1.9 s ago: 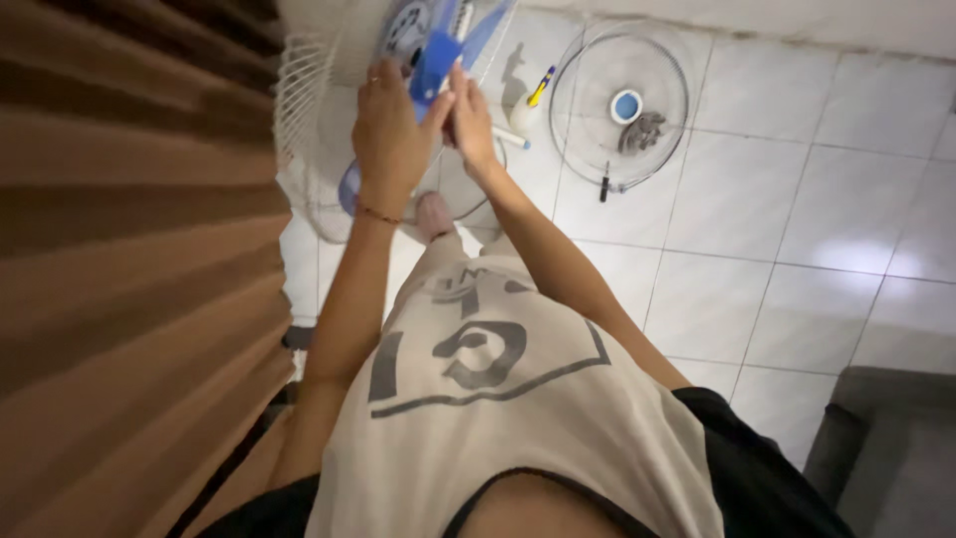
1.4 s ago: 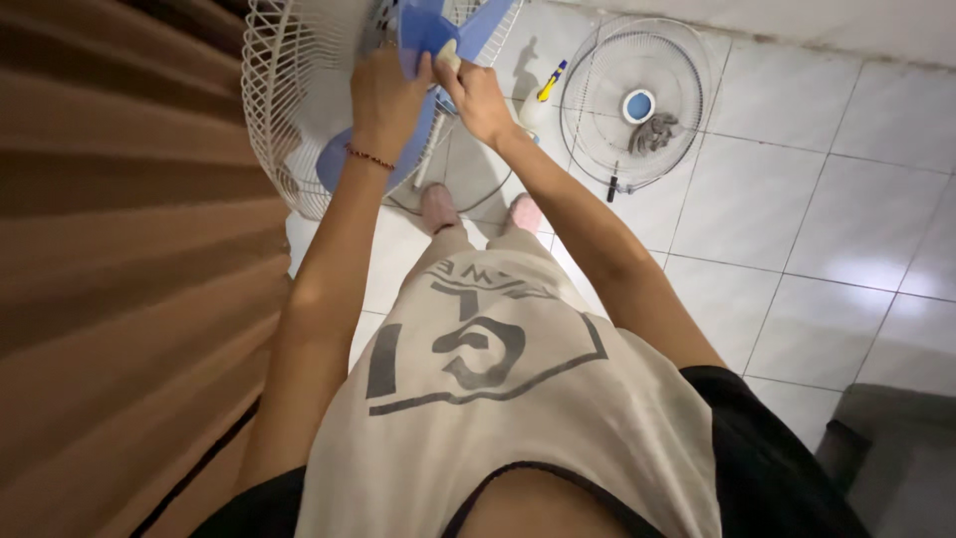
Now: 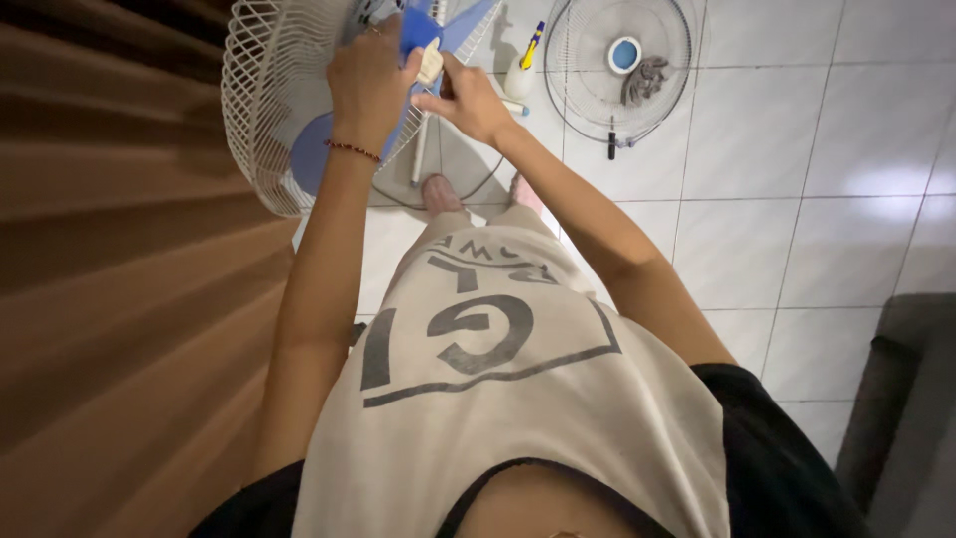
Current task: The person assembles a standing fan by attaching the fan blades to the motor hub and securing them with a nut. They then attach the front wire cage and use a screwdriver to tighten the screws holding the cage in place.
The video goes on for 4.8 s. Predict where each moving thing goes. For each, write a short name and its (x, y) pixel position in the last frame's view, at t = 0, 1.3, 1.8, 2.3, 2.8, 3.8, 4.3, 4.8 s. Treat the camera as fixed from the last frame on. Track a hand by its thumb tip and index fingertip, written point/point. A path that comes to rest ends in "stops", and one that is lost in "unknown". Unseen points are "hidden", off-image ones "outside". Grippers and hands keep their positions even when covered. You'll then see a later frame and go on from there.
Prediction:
blue fan blades: (417, 39) (241, 47) stops
white wire front cage with blue center: (621, 60) (621, 60) (621, 60) (621, 60) (535, 60) (539, 96) (537, 68) (527, 55)
blue-gray cage clamp ring: (617, 67) (617, 67) (617, 67) (526, 66) (532, 60) (639, 80) (606, 85) (635, 92)
gray cloth rag: (644, 81) (644, 81) (644, 81) (644, 81) (644, 81) (552, 88) (494, 127) (494, 127)
left hand: (417, 50)/(393, 28) (510, 71)/(489, 32) (517, 111)/(513, 89) (503, 137)/(498, 130) (504, 150)/(501, 142) (598, 73)/(595, 70) (512, 66)/(520, 70) (472, 58)/(476, 56)
right hand: (417, 102)/(438, 77) (606, 119)/(605, 126) (585, 119)/(594, 135) (579, 116)/(577, 122) (578, 113)/(578, 115) (581, 92)/(597, 91) (615, 125)/(610, 136) (655, 124)/(651, 131)

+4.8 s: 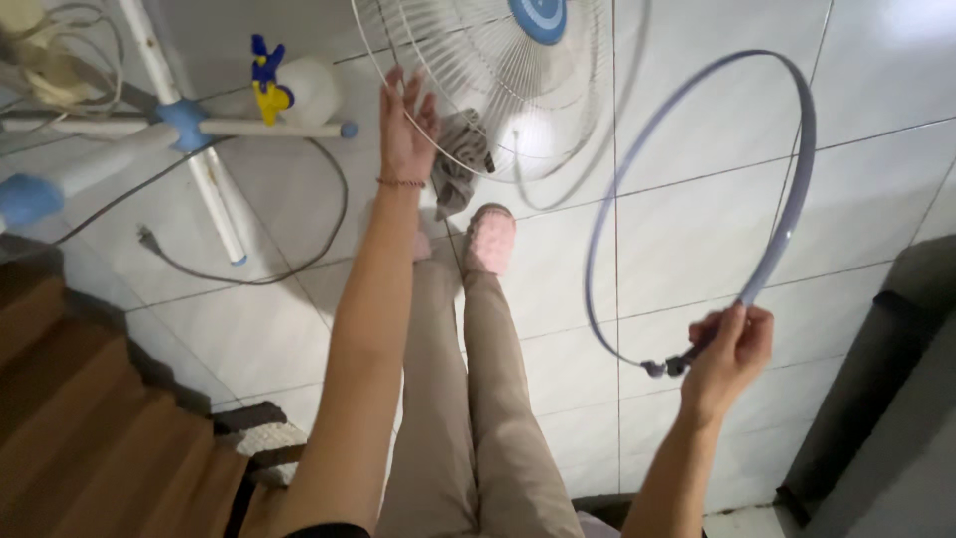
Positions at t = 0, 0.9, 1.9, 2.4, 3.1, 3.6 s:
white wire front cage with blue center: (493, 45) (533, 20) (472, 232) stops
blue-gray cage clamp ring: (702, 212) (675, 135) hidden hidden hidden hidden
left hand: (388, 90)/(397, 74) (455, 100)/(450, 94) unknown
right hand: (738, 305)/(728, 314) (757, 328)/(742, 334) unknown

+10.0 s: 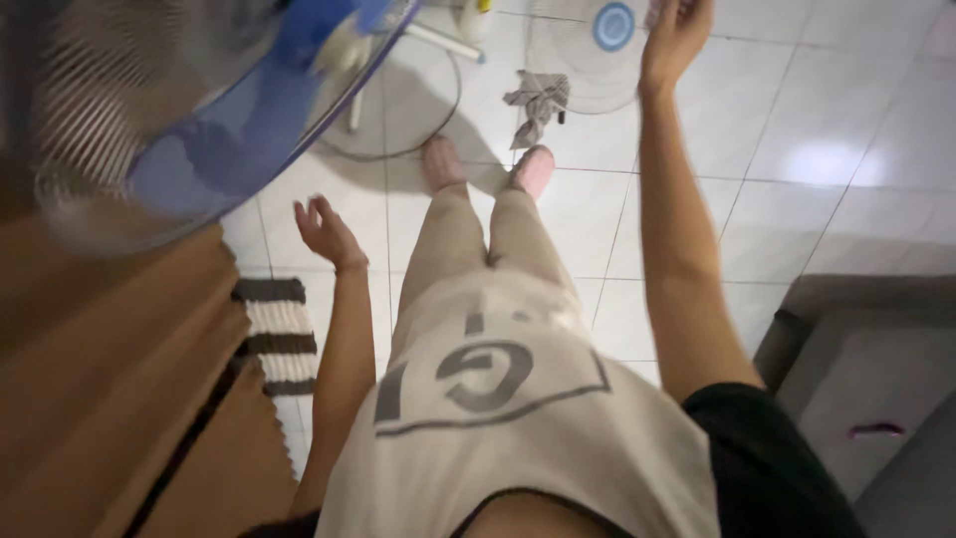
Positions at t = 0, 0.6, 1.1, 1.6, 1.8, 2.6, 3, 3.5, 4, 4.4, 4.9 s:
blue-gray cage clamp ring: (224, 112) (224, 112) (224, 112) (224, 112) (224, 112) (379, 4) (407, 12) (405, 30) (408, 25) (409, 32) (545, 104)
black-handled screwdriver: (562, 115) (562, 115) (535, 138) (501, 52) (438, 59) (190, 196) (203, 179) (169, 214) (191, 232) (177, 229) (148, 234)
left hand: (321, 197)/(297, 202) (468, 157)/(462, 144) (457, 148)/(452, 136) (472, 118)/(463, 106) (445, 112)/(445, 105) (225, 170)/(190, 141) (237, 162)/(214, 132) (214, 183)/(189, 149) (242, 193)/(227, 171) (230, 195)/(220, 174) (212, 201)/(209, 174)
right hand: outside (532, 149)/(535, 148) (524, 172)/(533, 173) (491, 120)/(492, 118) (437, 138)/(436, 115) outside outside (410, 27)/outside outside outside (606, 130)/(606, 105)

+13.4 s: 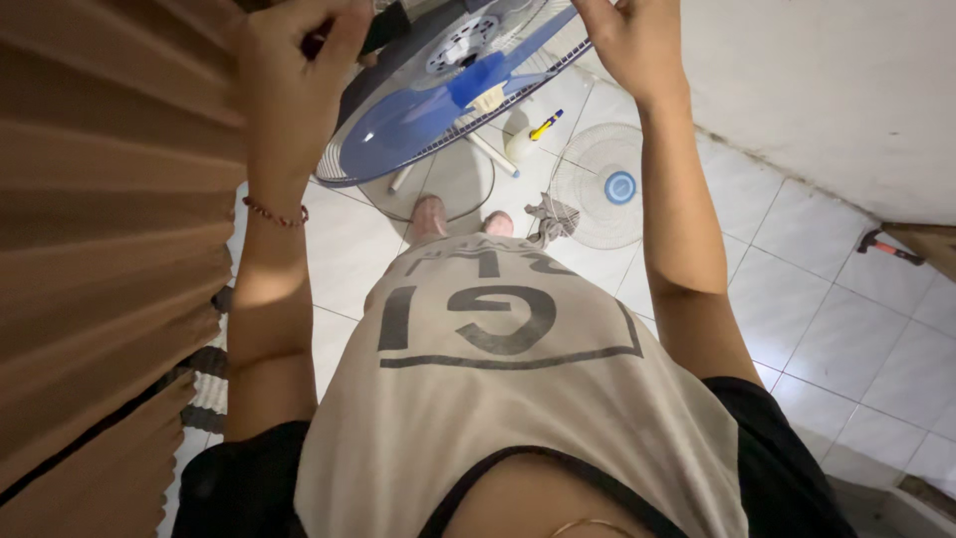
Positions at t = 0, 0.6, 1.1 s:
left hand: (371, 12)/(365, 20) (358, 23)/(355, 21) (371, 40)/(362, 22)

